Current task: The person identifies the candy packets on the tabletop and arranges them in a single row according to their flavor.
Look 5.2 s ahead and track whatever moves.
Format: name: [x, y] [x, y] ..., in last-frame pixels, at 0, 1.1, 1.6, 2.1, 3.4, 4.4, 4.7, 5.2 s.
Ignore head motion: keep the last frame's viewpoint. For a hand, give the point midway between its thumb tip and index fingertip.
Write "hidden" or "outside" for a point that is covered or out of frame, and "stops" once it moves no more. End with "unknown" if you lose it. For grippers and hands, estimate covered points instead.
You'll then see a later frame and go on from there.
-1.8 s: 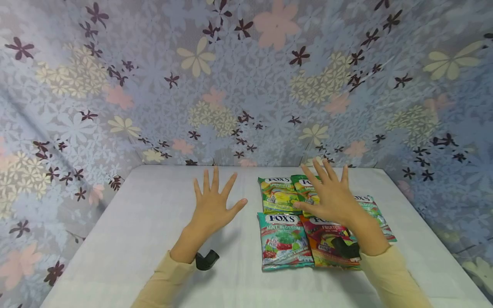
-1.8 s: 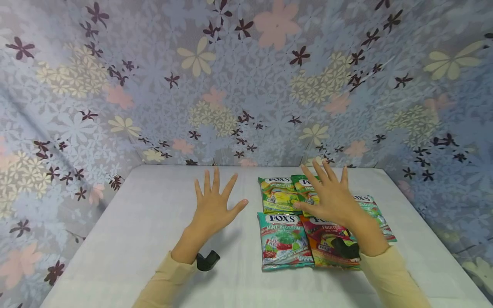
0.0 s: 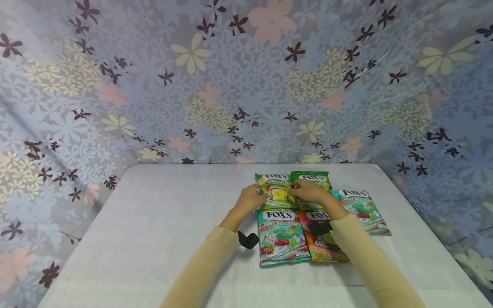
green Fox's Spring Tea candy packet: [276, 192] [276, 192] [273, 188] [265, 186] [213, 192] [197, 193] stops
left hand: [270, 190] [268, 191] [262, 189] [253, 186] [200, 191] [183, 194] stops
right hand: [295, 187] [299, 190] [294, 184] [288, 183] [234, 191] [217, 194] [218, 197] [220, 189]

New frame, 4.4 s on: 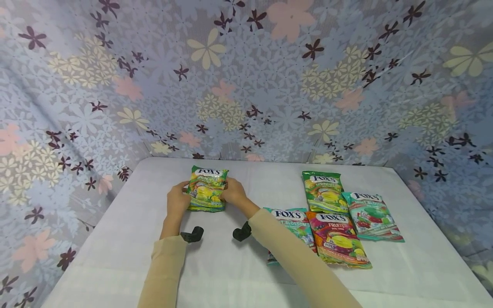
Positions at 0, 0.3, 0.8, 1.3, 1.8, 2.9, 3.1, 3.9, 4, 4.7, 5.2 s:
left hand: [193, 189] [194, 190] [194, 190] [195, 190] [220, 180] [298, 193] [301, 194] [311, 197] [312, 197] [317, 204] [310, 200]
right hand: [226, 191] [228, 194] [230, 186] [230, 186] [242, 185] [327, 187] [336, 188] [345, 189] stops

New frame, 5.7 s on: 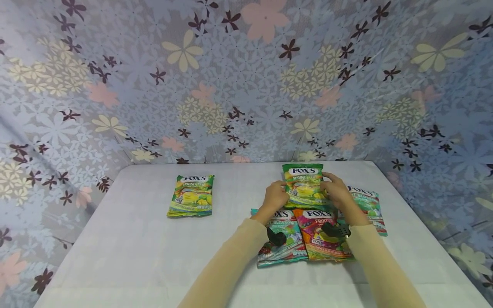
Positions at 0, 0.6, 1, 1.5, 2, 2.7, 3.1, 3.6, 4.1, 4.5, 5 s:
green Fox's Spring Tea candy packet: [304, 186] [293, 183] [283, 184] [276, 186] [268, 189] [249, 191] [237, 190] [230, 192] stops
left hand: [290, 188] [279, 183] [270, 184] [261, 186] [254, 188] [237, 189] [225, 189] [217, 191] [216, 192] [217, 193] [244, 203]
right hand: [327, 179] [318, 177] [308, 176] [300, 177] [291, 179] [272, 183] [258, 182] [250, 183] [248, 186] [249, 187] [259, 190]

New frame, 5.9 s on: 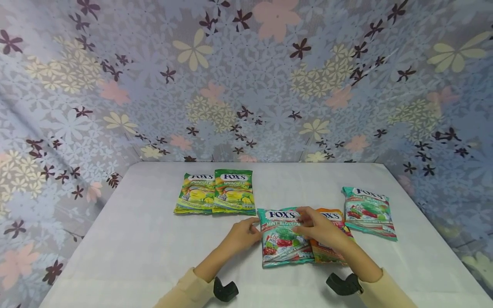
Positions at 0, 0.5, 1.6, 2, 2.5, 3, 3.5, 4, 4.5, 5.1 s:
teal Fox's Mint Blossom candy packet: [285, 237] [285, 237] [282, 237] [282, 234] [276, 224] [268, 215] [266, 211] [266, 210] [267, 212] [271, 203]
left hand: [268, 225] [269, 226] [268, 227] [269, 228] [262, 215] [254, 205] [253, 202] [253, 203] [254, 202] [261, 196]
right hand: [299, 217] [305, 219] [306, 222] [303, 218] [300, 208] [292, 201] [290, 203] [289, 203] [291, 204] [292, 197]

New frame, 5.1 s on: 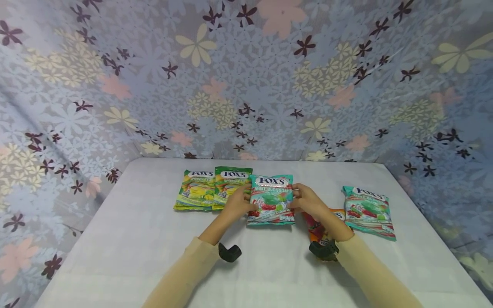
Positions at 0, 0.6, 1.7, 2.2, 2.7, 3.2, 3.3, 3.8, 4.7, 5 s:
teal Fox's Mint Blossom candy packet: [271, 201] [271, 190] [273, 191] [272, 191] [269, 188] stops
teal Fox's Mint Blossom candy packet: [369, 213] [369, 213] [369, 213] [369, 213] [369, 213] [369, 213] [369, 213] [369, 212] [345, 209] [340, 206]
left hand: [262, 194] [262, 186] [262, 187] [262, 188] [283, 188] [323, 202] [325, 203] [329, 206] [329, 205] [326, 203]
right hand: [293, 196] [291, 186] [290, 188] [291, 187] [301, 188] [363, 191] [377, 194] [397, 208] [365, 201] [362, 200]

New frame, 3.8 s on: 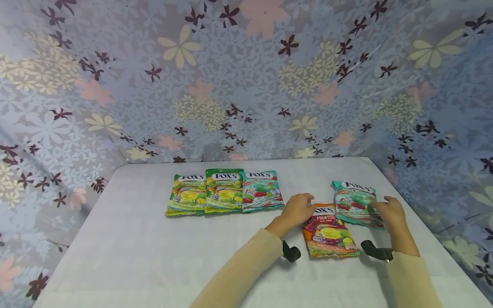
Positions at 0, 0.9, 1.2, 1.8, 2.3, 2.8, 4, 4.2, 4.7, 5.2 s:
teal Fox's Mint Blossom candy packet: [357, 204] [334, 203] [330, 201] [319, 200] [304, 201] [290, 201] [279, 203] stops
left hand: [320, 201] [320, 200] [316, 199] [306, 197] [293, 197] [279, 197] [267, 198] stops
right hand: [383, 199] [354, 195] [351, 193] [340, 191] [325, 191] [311, 190] [299, 191] stops

